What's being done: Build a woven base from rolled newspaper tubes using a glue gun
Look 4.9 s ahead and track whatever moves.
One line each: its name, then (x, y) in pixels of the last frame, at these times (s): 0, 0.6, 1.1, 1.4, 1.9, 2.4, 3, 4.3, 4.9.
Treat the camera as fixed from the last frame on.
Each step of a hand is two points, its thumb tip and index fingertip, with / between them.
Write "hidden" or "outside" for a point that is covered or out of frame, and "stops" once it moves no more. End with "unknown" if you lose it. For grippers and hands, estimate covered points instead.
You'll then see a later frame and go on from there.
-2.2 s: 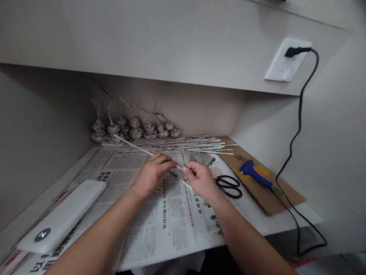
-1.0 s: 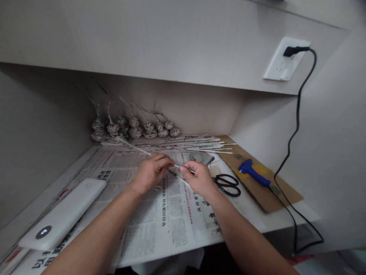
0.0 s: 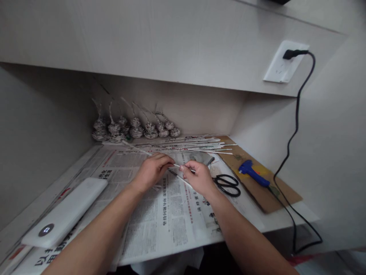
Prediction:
long rolled newspaper tube: (153, 156) (156, 154) (156, 157) (150, 159) (174, 162) (175, 163) (155, 159) (135, 178) (135, 178)
newspaper tube with coiled tip: (180, 177) (180, 177) (180, 177) (180, 177) (180, 177) (180, 177) (180, 177) (176, 167) (170, 174)
left hand: (172, 165)/(174, 165) (172, 166)/(174, 167) (172, 165)/(174, 164) (171, 164)/(172, 162) (174, 164)/(174, 160) (174, 166)/(177, 159) (168, 162)/(170, 160) (170, 158)/(168, 153) (167, 154)/(167, 153)
right hand: (181, 167)/(181, 172) (180, 168)/(181, 173) (181, 167)/(181, 172) (181, 166)/(181, 171) (180, 165)/(181, 163) (181, 162)/(183, 162) (186, 159)/(187, 161) (177, 168)/(178, 171) (171, 176)/(174, 178)

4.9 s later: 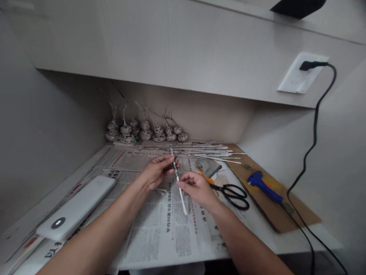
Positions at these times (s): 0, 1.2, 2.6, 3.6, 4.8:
newspaper tube with coiled tip: (178, 180) (174, 195) (172, 196) (176, 199) (169, 197)
left hand: (175, 159)/(175, 158) (192, 180)/(185, 178) (189, 175)/(188, 179) stops
right hand: (178, 181)/(181, 183) (191, 169)/(190, 172) (193, 168)/(190, 171) (193, 169)/(187, 168) (194, 168)/(192, 170)

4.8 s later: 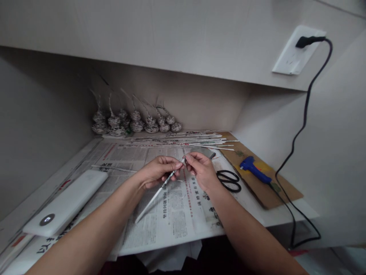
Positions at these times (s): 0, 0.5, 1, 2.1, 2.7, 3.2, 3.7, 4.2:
newspaper tube with coiled tip: (163, 186) (157, 169) (176, 158) (176, 162) stops
black-handled scissors: (225, 180) (225, 180) (221, 177) (201, 183) (199, 183) (212, 181) (226, 181) (219, 178)
left hand: (183, 164)/(182, 169) (162, 151)/(165, 150) (178, 162)/(177, 160) (182, 164)/(184, 161) (183, 166)/(185, 164) (181, 164)/(184, 161) (183, 167)/(184, 165) (182, 168)/(184, 164)
right hand: (188, 156)/(186, 158) (186, 155)/(186, 161) (228, 181)/(225, 178) (196, 191)/(201, 174) (194, 189)/(200, 183) (210, 185)/(215, 182) (229, 184)/(231, 184) (214, 182)/(212, 181)

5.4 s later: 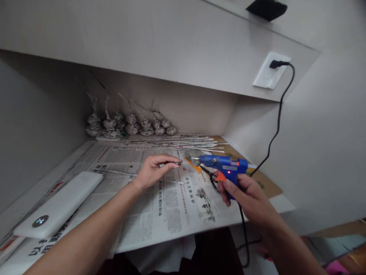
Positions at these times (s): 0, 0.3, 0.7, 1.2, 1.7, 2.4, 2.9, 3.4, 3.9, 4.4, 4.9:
long rolled newspaper tube: (134, 175) (134, 175) (134, 175) (134, 175) (134, 175) (134, 175) (134, 175) (154, 146) (204, 143) (243, 157) (237, 170)
newspaper tube with coiled tip: (172, 163) (170, 163) (169, 164) (171, 165) (171, 165) (169, 161) (166, 156) (166, 158) (167, 157) stops
blue hot glue gun: (226, 167) (214, 174) (212, 175) (208, 179) (206, 181) (232, 166) (236, 168) (239, 169) stops
left hand: (177, 166)/(180, 162) (178, 166)/(180, 162) (178, 166)/(180, 162) (178, 167)/(181, 165) (178, 168)/(182, 166) (176, 164)/(178, 160) (172, 159)/(172, 155) stops
right hand: (223, 180)/(221, 186) (212, 187)/(210, 186) (212, 190)/(209, 189) (209, 193)/(204, 189) (209, 193)/(205, 187) (230, 172)/(231, 167) (237, 171)/(240, 164) (169, 171)/(169, 172) (192, 152)/(189, 155) (194, 156)/(191, 152) (191, 162)/(187, 157)

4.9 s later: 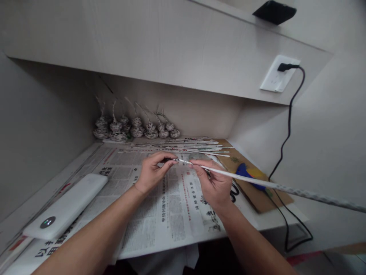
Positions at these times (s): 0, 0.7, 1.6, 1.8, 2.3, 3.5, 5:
long rolled newspaper tube: (246, 179) (245, 178) (255, 171) (252, 175) (238, 168) (214, 141) (216, 127)
newspaper tube with coiled tip: (171, 160) (173, 162) (173, 164) (173, 164) (166, 162) (170, 165) (168, 185)
left hand: (175, 162)/(176, 159) (177, 164)/(178, 161) (176, 165)/(179, 164) (176, 165)/(179, 163) (176, 163)/(179, 161) (178, 164)/(179, 165) (184, 172)/(186, 174)
right hand: (196, 168)/(192, 162) (195, 168)/(191, 163) (188, 164)/(187, 164) (187, 164)/(186, 165) (187, 164)/(187, 161) (184, 160)/(183, 161) (188, 158)/(190, 162)

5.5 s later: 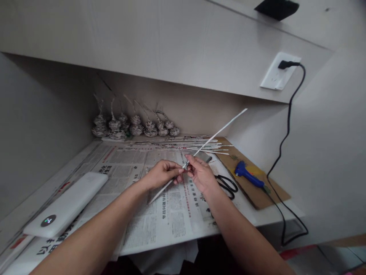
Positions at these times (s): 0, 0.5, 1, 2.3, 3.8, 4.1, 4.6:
long rolled newspaper tube: (216, 135) (217, 139) (214, 139) (209, 140) (190, 137) (191, 139) (190, 144)
newspaper tube with coiled tip: (170, 182) (169, 182) (169, 185) (172, 190) (177, 195) stops
left hand: (185, 171)/(188, 174) (185, 172)/(185, 177) (185, 173)/(185, 180) (185, 182)/(185, 185) (188, 181)/(187, 186) (187, 172)/(186, 183) (188, 172)/(185, 182)
right hand: (189, 157)/(188, 159) (191, 156)/(188, 158) (191, 158)/(188, 158) (192, 157)/(188, 159) (188, 160)/(183, 163) (185, 163)/(181, 167) (184, 163)/(180, 168)

